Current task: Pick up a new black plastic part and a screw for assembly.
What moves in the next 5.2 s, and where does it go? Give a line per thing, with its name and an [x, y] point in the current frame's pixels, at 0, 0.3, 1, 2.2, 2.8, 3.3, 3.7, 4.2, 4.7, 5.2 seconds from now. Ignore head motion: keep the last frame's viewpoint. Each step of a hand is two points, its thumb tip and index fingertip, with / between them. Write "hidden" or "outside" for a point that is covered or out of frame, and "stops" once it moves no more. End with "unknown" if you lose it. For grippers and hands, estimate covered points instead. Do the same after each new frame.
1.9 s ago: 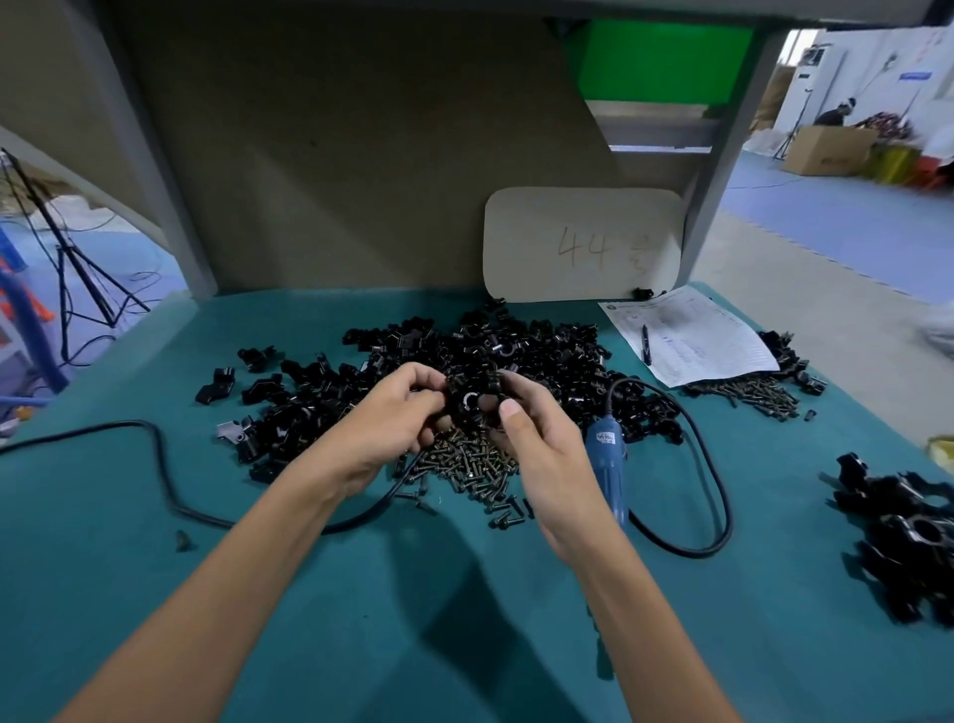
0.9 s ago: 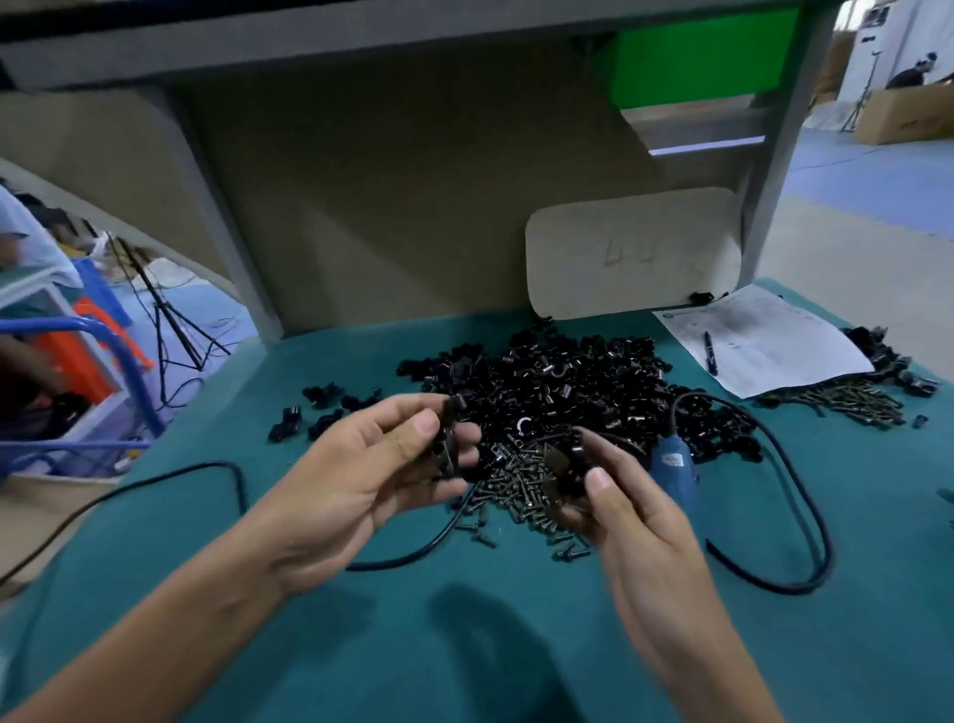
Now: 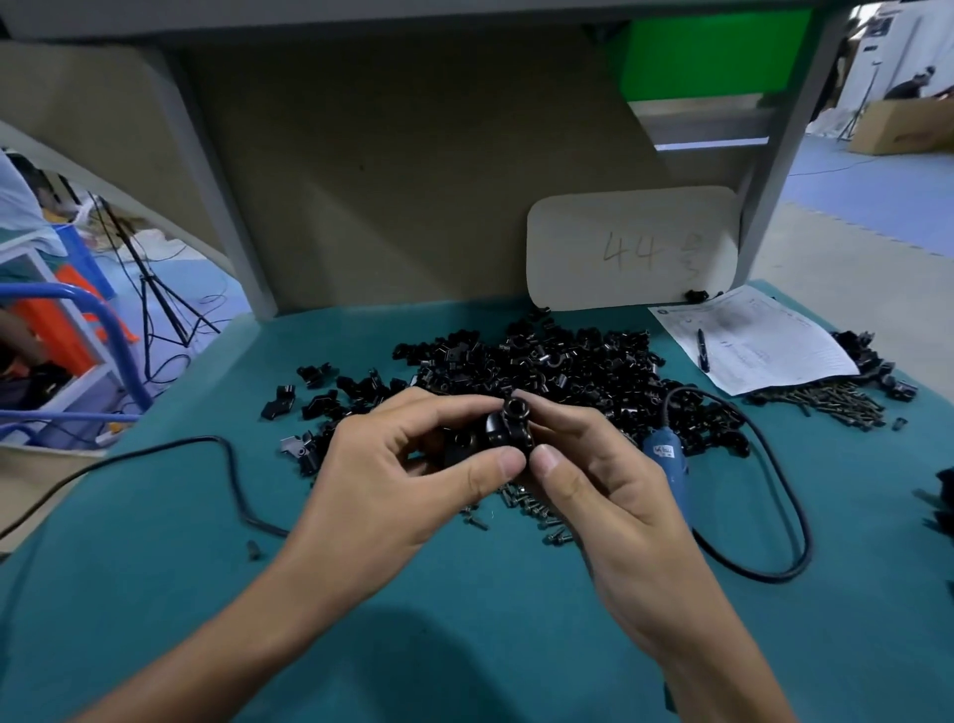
blue electric screwdriver: [672, 477] [672, 477] [672, 477] [672, 477] [672, 477] [672, 477] [672, 477] [672, 477] [670, 531] [720, 470]
black plastic clamp part: [484, 434] [482, 442] [501, 445] [503, 429] [492, 458] [508, 460] [502, 461] [520, 474] [489, 476] [506, 503]
black plastic clamp half: [517, 428] [513, 437] [531, 439] [529, 424] [516, 452] [533, 453] [524, 454] [547, 468] [510, 470] [528, 496]
small metal screw: hidden hidden hidden hidden [563, 501] [556, 463] [544, 461] [562, 472] hidden hidden
left hand: [520, 454]/[510, 402] [528, 474]/[513, 407] [554, 481]/[536, 402] [540, 460]/[531, 393] [530, 478]/[516, 418] [543, 484]/[533, 428] [536, 485]/[524, 427] [555, 498]/[547, 436] [515, 486]/[504, 443] [533, 509]/[523, 466]
right hand: [535, 450]/[512, 396] [540, 454]/[515, 405] [559, 451]/[541, 407] [562, 433]/[546, 396] [567, 490]/[563, 499] [579, 456]/[571, 441] [565, 466]/[550, 445] [569, 442]/[586, 500] [636, 524]/[686, 475] [754, 409]/[723, 434]

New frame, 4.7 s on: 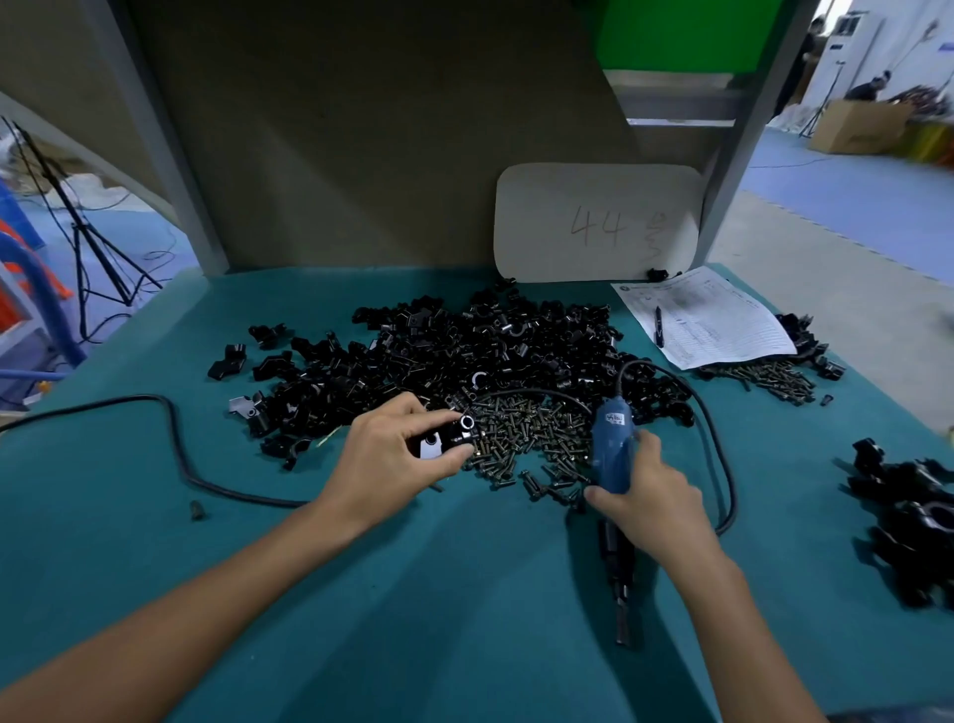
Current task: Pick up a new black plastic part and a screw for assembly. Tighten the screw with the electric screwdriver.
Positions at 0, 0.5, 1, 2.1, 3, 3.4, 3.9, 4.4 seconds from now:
blue electric screwdriver: [616, 492] [664, 434] [640, 433] [630, 439] [628, 444] [653, 423] [660, 477] [655, 481]
black plastic clamp part: [444, 437] [460, 463] [467, 464] [466, 469] [468, 473] [445, 468] [436, 448] [455, 448]
black plastic clamp half: [465, 431] [482, 457] [488, 459] [487, 463] [489, 469] hidden hidden hidden
left hand: [469, 446]/[460, 404] [486, 469]/[479, 428] [492, 471]/[480, 426] [492, 478]/[481, 432] [499, 488]/[486, 447] [471, 469]/[464, 464] [466, 450]/[445, 471] [488, 448]/[482, 428]
right hand: [585, 486]/[634, 441] [700, 378]/[670, 402] [672, 378]/[648, 401] [664, 395]/[639, 413] [664, 399]/[640, 419] [683, 372]/[663, 396] [628, 457]/[680, 432] [545, 486]/[540, 477]

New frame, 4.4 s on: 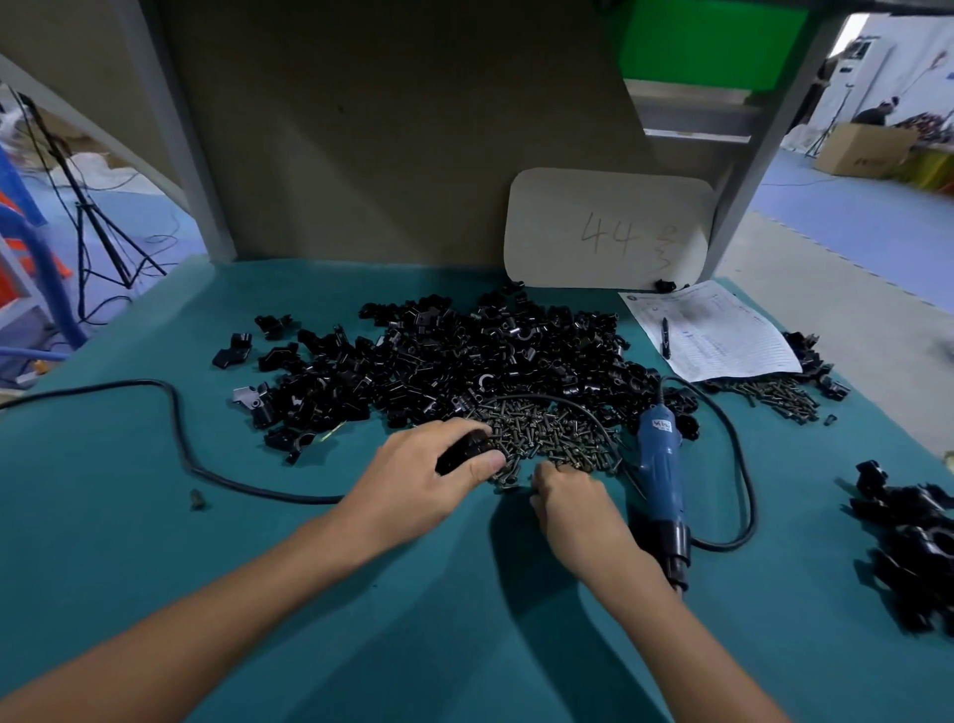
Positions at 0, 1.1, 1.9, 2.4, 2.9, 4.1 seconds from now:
blue electric screwdriver: [665, 499] [665, 499] [662, 483] [639, 464] [617, 446] [610, 443]
black plastic clamp part: [465, 450] [470, 451] [475, 471] [469, 470] [471, 473] [470, 483]
small metal screw: [535, 483] [502, 440] hidden hidden hidden hidden
left hand: [499, 452]/[492, 431] [501, 459]/[496, 429] [494, 474]/[470, 467] [487, 471]/[460, 467] [489, 476]/[463, 469] [494, 492]/[462, 471]
right hand: [550, 492]/[545, 483] [507, 429]/[505, 446] [627, 481]/[684, 446] unknown

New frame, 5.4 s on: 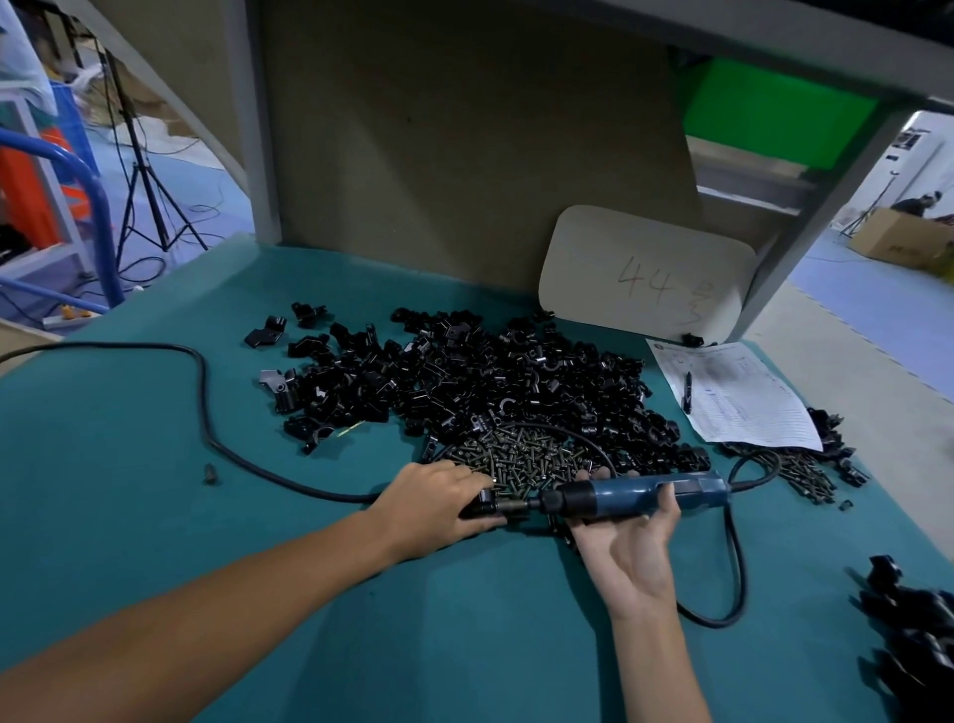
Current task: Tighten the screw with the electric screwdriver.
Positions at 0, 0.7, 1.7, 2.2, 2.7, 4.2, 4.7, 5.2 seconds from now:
blue electric screwdriver: [620, 496] [618, 495] hidden hidden [631, 487] hidden hidden [668, 510]
black plastic clamp part: [479, 504] [477, 505] [478, 496] [481, 502] [479, 500] [484, 524] stops
left hand: [504, 515]/[489, 475] [506, 516]/[487, 488] [508, 509]/[469, 497] [510, 514]/[472, 497] [510, 512]/[470, 496] [509, 534]/[470, 511] [507, 533]/[469, 512] [502, 530]/[463, 514]

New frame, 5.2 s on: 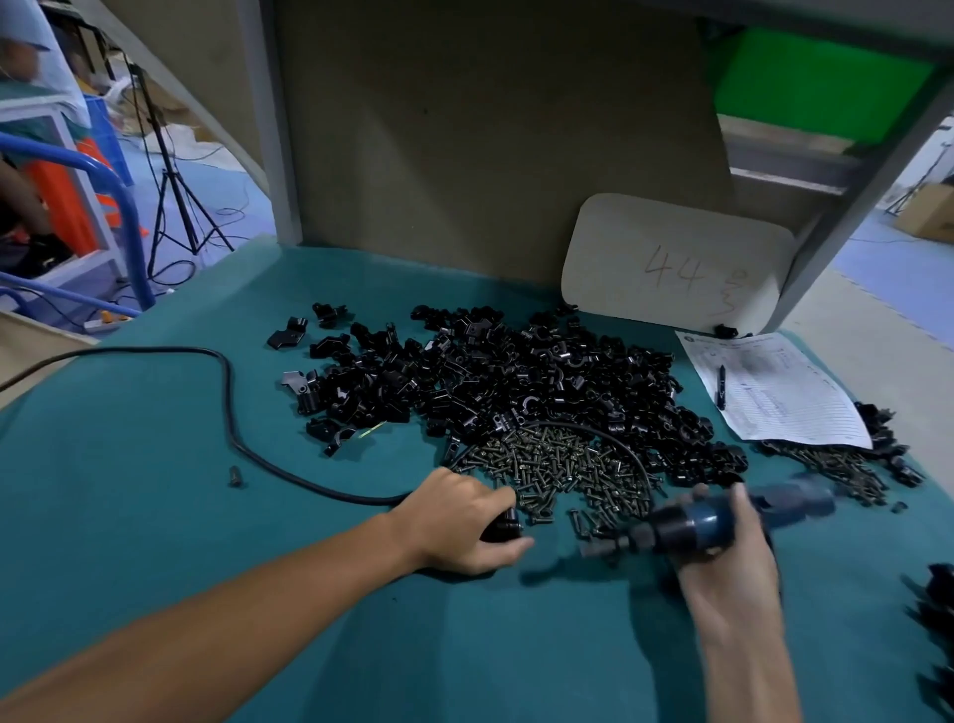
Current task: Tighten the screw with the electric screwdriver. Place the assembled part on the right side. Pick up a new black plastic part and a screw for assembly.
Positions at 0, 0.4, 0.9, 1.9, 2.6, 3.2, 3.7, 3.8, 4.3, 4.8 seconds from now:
blue electric screwdriver: [707, 522] [678, 519] [703, 543] stops
black plastic clamp part: [502, 525] [504, 511] [608, 503] outside hidden hidden hidden hidden hidden hidden
black plastic clamp part: hidden hidden hidden hidden [451, 429] [461, 426] [456, 423] [459, 424] [471, 420] [501, 458]
black plastic clamp half: hidden hidden hidden hidden hidden hidden hidden hidden [526, 409] [519, 470]
left hand: [526, 535]/[486, 517] [533, 521]/[495, 501] [523, 513]/[508, 453] [449, 424]/[450, 428] [459, 427]/[454, 423] [470, 440]/[467, 395] [453, 442]/[451, 402] [461, 442]/[457, 402] [471, 429]/[464, 396] [510, 467]/[501, 442]
right hand: [734, 478]/[707, 480] [640, 504]/[686, 467] [593, 508]/[596, 486] [926, 670]/outside [661, 502]/[661, 484] [574, 511]/[577, 504] [554, 434]/[538, 412] [557, 430]/[526, 391] [525, 417]/[532, 412] [523, 430]/[499, 435]

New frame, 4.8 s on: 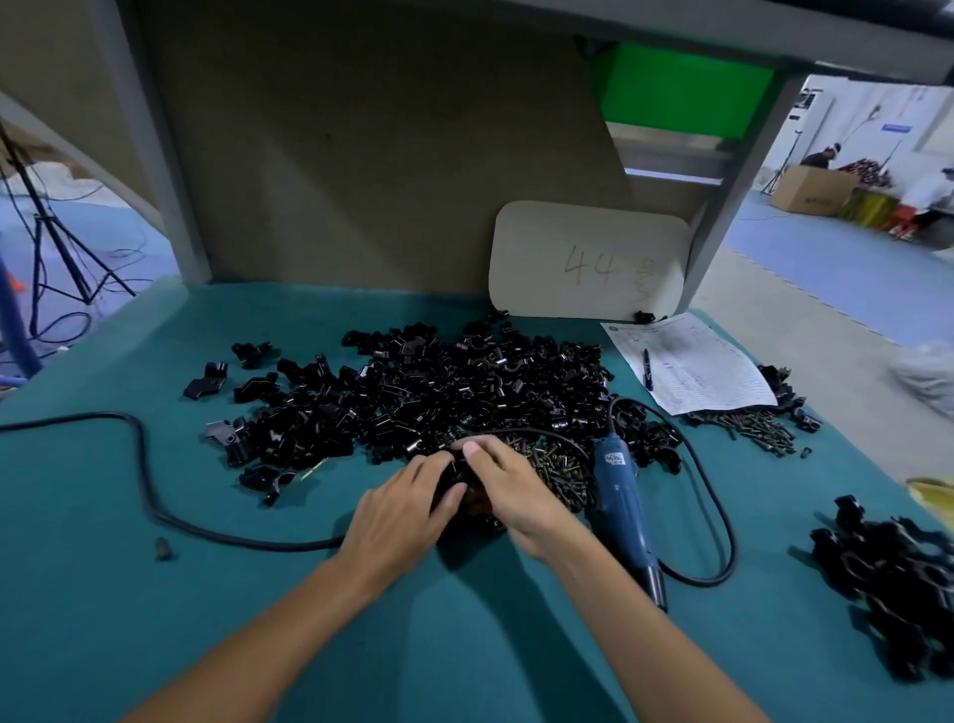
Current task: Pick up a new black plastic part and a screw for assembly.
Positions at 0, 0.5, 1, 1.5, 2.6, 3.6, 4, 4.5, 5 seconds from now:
black plastic clamp part: [452, 474] [456, 485] [460, 492] [468, 488] [459, 495] stops
small metal screw: hidden hidden hidden hidden hidden hidden hidden [520, 518] [489, 498]
left hand: [461, 482]/[450, 459] [466, 496]/[459, 463] [472, 497]/[467, 467] [472, 502]/[467, 453] [472, 502]/[461, 466] stops
right hand: [469, 443]/[447, 451] [475, 472]/[460, 467] [480, 477]/[467, 471] [480, 488]/[474, 465] [480, 495]/[470, 479] [479, 501]/[472, 490] [479, 503]/[472, 492] [522, 522]/[517, 515] [492, 523]/[489, 504]

